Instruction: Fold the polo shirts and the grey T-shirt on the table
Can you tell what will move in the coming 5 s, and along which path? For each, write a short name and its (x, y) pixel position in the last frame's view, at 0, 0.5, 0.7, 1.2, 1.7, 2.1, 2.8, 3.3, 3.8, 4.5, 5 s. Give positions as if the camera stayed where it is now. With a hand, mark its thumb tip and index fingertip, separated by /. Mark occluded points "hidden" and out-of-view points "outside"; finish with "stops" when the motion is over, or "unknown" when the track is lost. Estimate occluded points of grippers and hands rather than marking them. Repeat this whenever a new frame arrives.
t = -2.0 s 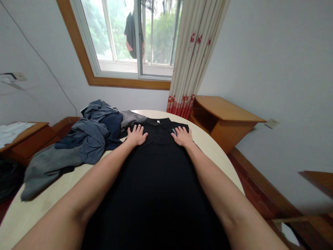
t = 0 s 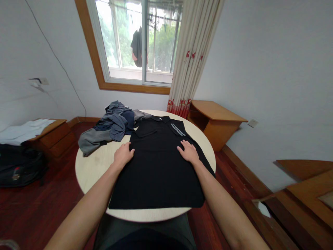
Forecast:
black polo shirt: (158, 158) (160, 158) (160, 159) (170, 157) (171, 159) (172, 157) (172, 157) (171, 154) stops
left hand: (133, 149)/(130, 144) (138, 157)/(138, 148) (134, 168)/(137, 158) (169, 171)/(172, 164) (147, 129)/(146, 134) (148, 123)/(143, 125) (158, 126)/(156, 122) (158, 122)/(155, 117) (156, 119)/(153, 117) (155, 154)/(157, 145) (161, 190)/(158, 183)

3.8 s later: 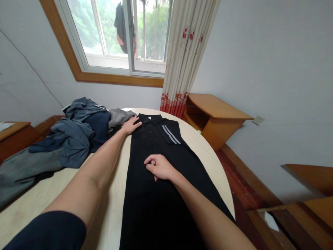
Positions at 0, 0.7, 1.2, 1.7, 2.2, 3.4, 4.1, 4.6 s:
black polo shirt: (164, 174) (163, 183) (162, 199) (162, 194) (165, 179) (162, 159) (158, 169) (154, 180)
left hand: (142, 122)/(139, 118) (134, 189)/(139, 168) outside (146, 249)/(148, 232) outside/(165, 205) (155, 208)/(163, 196) (149, 232)/(156, 190) (131, 188)/(138, 187)
right hand: (148, 167)/(143, 166) (144, 175)/(142, 169) (147, 235)/(140, 220) (148, 184)/(147, 176) (130, 144)/(135, 135) (130, 121)/(137, 116) (129, 130)/(132, 127) (108, 245)/(110, 206)

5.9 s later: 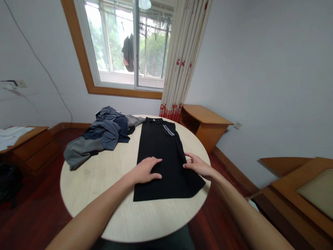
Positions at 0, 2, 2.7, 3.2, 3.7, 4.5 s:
black polo shirt: (162, 156) (156, 153) (158, 155) (159, 159) (159, 159) (158, 153)
left hand: (161, 179)/(163, 161) (176, 187)/(174, 187) (173, 193)/(169, 192) unknown

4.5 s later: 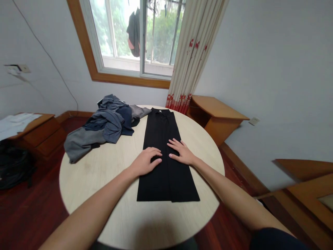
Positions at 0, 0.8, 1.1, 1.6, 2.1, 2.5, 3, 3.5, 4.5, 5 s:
black polo shirt: (164, 149) (164, 151) (166, 154) (172, 151) (164, 147) (167, 167) (164, 168) (163, 166) (160, 153) (159, 146)
left hand: (161, 160)/(163, 158) (139, 160)/(148, 158) (140, 175)/(156, 174) (158, 141)/(155, 145) (148, 161)/(144, 153) (149, 182)/(146, 176) (151, 136)/(147, 134) (147, 133)/(145, 131) (154, 138)/(150, 130) (161, 152)/(160, 144)
right hand: (168, 156)/(166, 144) (185, 159)/(179, 155) (187, 178)/(184, 177) (195, 141)/(191, 145) (182, 158)/(184, 155) (195, 179)/(191, 176) (173, 138)/(172, 136) (177, 137)/(173, 134) (166, 134)/(167, 128) (158, 144)/(157, 138)

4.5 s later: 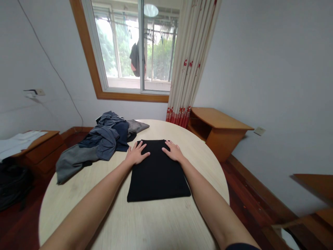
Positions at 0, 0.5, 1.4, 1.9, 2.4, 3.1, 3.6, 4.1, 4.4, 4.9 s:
black polo shirt: (157, 169) (154, 163) (154, 166) (153, 164) (153, 163) (151, 156) (151, 157) (149, 170) (151, 169) (151, 166)
left hand: (150, 153)/(146, 144) (155, 169)/(156, 159) (139, 161)/(142, 156) (130, 176)/(142, 167) (133, 168)/(140, 166) (138, 164)/(136, 155) (138, 164)/(134, 161) (135, 183)/(129, 177) (138, 161)/(130, 164) (138, 155)/(130, 164)
right hand: (162, 149)/(164, 142) (152, 161)/(152, 153) (168, 152)/(167, 147) unknown

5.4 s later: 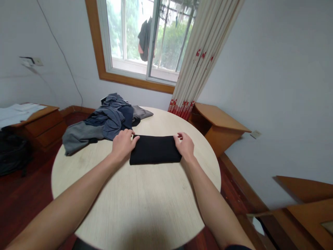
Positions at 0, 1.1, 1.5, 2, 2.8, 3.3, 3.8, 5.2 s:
black polo shirt: (155, 149) (155, 149) (154, 144) (163, 136) (201, 135) stops
blue-grey polo shirt: (111, 118) (111, 118) (111, 118) (111, 118) (111, 118) (111, 118) (109, 117) (130, 135)
left hand: (140, 138)/(137, 139) (152, 152)/(150, 140) (141, 152)/(140, 137) (132, 144)/(131, 136) (135, 140)/(134, 141) (120, 127)/(121, 129) (113, 131)/(111, 126) (136, 145)/(136, 131)
right hand: (173, 137)/(174, 136) (162, 143)/(161, 137) (162, 146)/(162, 138) (168, 148)/(167, 139) (188, 137)/(195, 133) (163, 143)/(166, 139) (165, 146)/(167, 140) (149, 155)/(147, 148)

